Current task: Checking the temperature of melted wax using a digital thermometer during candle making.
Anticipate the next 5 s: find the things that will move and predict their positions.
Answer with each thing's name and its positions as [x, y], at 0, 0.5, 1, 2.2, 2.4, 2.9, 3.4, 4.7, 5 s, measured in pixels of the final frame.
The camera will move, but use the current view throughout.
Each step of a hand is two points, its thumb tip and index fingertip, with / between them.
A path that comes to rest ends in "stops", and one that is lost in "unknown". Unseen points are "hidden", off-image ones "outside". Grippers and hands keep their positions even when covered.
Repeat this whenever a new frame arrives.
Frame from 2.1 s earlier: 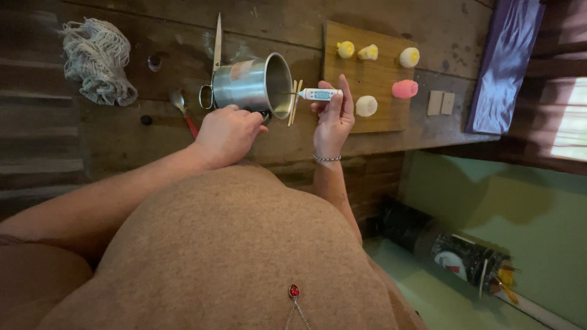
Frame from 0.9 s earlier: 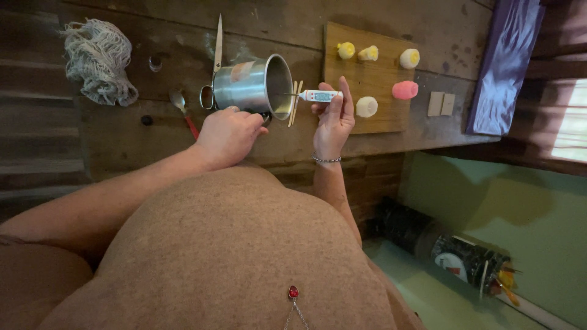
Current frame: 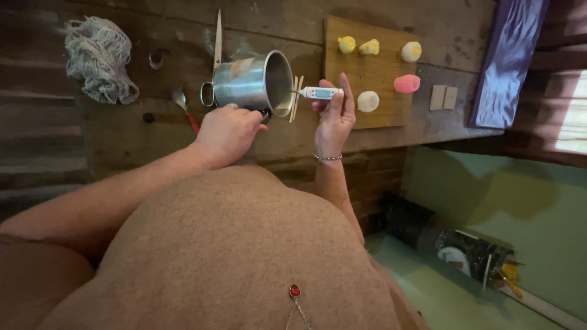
left hand: [263, 128]/[250, 128] [263, 129]/[250, 129] [258, 129]/[246, 131] [247, 129]/[234, 131] [250, 126]/[234, 129] [253, 127]/[241, 128] stops
right hand: [341, 93]/[344, 75] [341, 92]/[344, 74] [336, 87]/[337, 68] stops

